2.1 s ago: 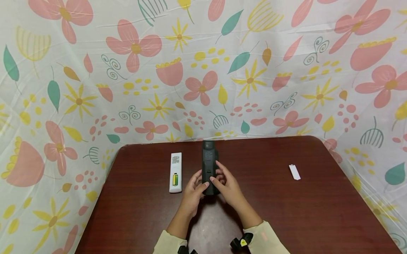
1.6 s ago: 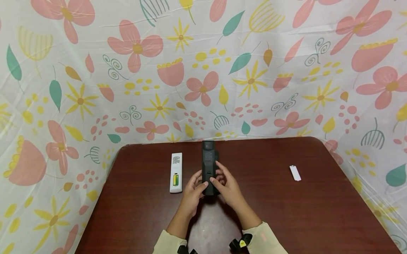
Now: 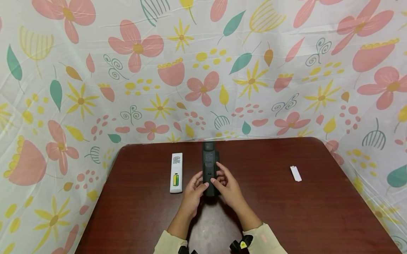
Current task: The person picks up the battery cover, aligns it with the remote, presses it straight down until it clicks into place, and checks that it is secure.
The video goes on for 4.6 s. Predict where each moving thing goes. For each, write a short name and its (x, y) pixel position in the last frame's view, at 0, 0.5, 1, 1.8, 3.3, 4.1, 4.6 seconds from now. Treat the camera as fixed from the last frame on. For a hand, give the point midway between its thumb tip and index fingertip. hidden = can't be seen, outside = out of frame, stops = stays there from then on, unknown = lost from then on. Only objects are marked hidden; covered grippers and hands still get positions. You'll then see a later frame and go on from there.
black remote control: (209, 168) (210, 169) (212, 169) (221, 170) (227, 171) stops
black battery cover: (209, 180) (210, 180) (212, 181) (221, 181) (227, 181) stops
left hand: (212, 177) (213, 177) (214, 177) (221, 181) (228, 183) (231, 184) (234, 184)
right hand: (221, 170) (221, 170) (222, 171) (231, 171) (238, 171) stops

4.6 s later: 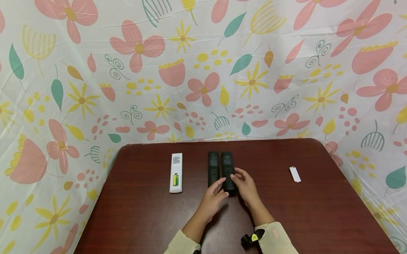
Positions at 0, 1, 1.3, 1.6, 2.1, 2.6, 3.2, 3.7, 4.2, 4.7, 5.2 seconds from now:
left hand: (233, 185) (237, 184) (237, 185) (239, 184) (239, 184) (239, 185) (236, 184) (227, 180) (217, 178) (207, 175) (197, 173)
right hand: (240, 170) (240, 174) (240, 175) (240, 176) (240, 176) (240, 177) (241, 176) (243, 173) (246, 170) (252, 170) (261, 168)

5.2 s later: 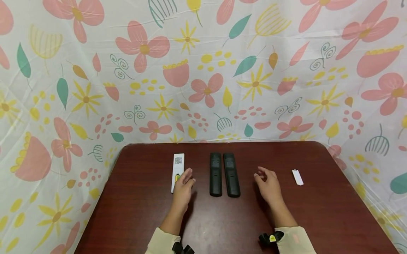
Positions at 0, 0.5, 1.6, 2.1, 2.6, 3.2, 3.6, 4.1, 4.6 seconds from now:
left hand: (199, 174) (192, 173) (183, 176) (182, 179) (182, 180) stops
right hand: (264, 170) (274, 170) (295, 172) (301, 174) (304, 177) stops

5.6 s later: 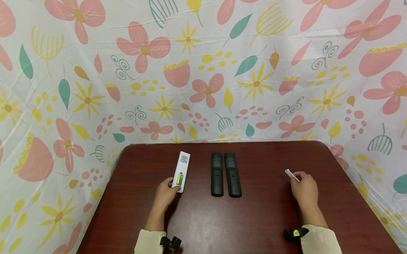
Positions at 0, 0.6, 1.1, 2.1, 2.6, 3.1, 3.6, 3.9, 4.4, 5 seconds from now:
white remote control: (181, 171) (182, 172) (186, 170) (193, 166) (195, 167) (199, 167) (203, 167) (205, 167) (207, 166) (209, 166)
white battery cover: (291, 175) (285, 173) (278, 170) (266, 170) (256, 170) (248, 170) (242, 170) (239, 170) (231, 171) (223, 172)
left hand: (184, 183) (184, 183) (189, 183) (197, 181) (200, 181) (204, 181) (208, 182) (211, 182) (213, 181) (214, 181)
right hand: (300, 176) (293, 173) (287, 170) (274, 170) (264, 170) (256, 167) (248, 167) (246, 167) (239, 168) (231, 169)

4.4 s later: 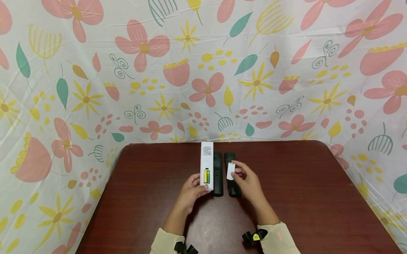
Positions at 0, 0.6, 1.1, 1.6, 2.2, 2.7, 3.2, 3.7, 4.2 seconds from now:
white battery cover: (231, 171) (222, 172) (216, 175) (213, 177) stops
right hand: (238, 167) (231, 168) (225, 170) (222, 173) (221, 174) (220, 175) (222, 174) (226, 167) (225, 167)

